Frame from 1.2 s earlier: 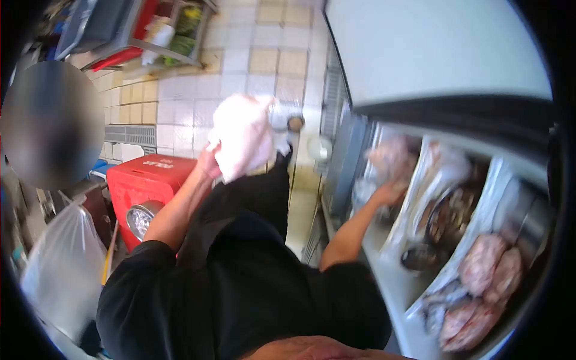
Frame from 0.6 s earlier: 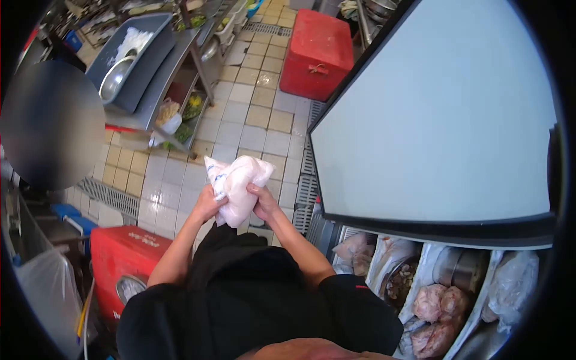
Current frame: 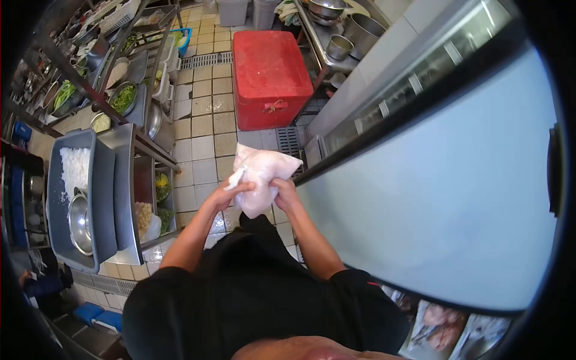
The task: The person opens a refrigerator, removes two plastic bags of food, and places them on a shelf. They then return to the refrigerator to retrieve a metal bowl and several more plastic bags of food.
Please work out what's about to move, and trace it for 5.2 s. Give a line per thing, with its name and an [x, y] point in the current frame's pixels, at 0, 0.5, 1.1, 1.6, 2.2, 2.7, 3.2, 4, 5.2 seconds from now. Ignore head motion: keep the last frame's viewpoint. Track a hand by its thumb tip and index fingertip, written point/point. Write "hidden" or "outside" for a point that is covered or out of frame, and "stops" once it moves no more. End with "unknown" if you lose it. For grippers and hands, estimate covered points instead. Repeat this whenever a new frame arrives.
pale pink plastic bags of food: [261, 178] [252, 99] [264, 61] stops
metal bowl of raw seafood: outside outside outside outside outside outside outside [378, 311] [365, 322]
left hand: [253, 187]/[253, 173] [242, 79]/[248, 79] [278, 76]/[276, 77] [275, 195]/[280, 193] [239, 357]/[244, 353] outside [292, 349]/[297, 346] [379, 286]/[380, 282] [192, 277]/[187, 277]
right hand: [271, 181]/[269, 167] [282, 106]/[289, 108] [246, 251]/[249, 259] [158, 282]/[158, 278] outside/[172, 356] outside outside [364, 318]/[365, 319] [309, 277]/[309, 274]

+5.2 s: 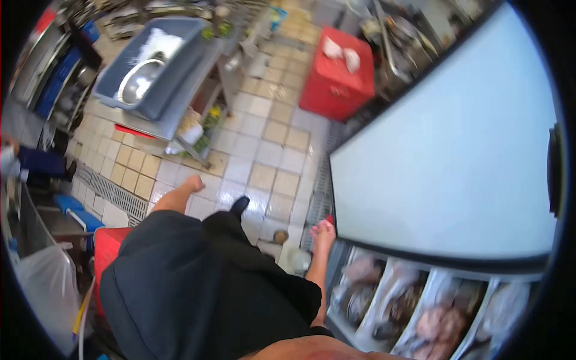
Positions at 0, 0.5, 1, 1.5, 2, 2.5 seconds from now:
refrigerator door with white inner panel: [450, 162] [460, 138] [444, 126] hidden hidden hidden
left hand: [204, 188]/[198, 187] [150, 190]/[148, 189] [147, 256]/[150, 259] [109, 220]/[112, 220] [63, 163]/[67, 161] [67, 166]/[68, 167]
right hand: [322, 224]/[323, 223] [361, 79]/[367, 74] [383, 107]/[388, 105] [290, 164]/[298, 161] [91, 130]/[101, 125] [68, 91]/[73, 92]

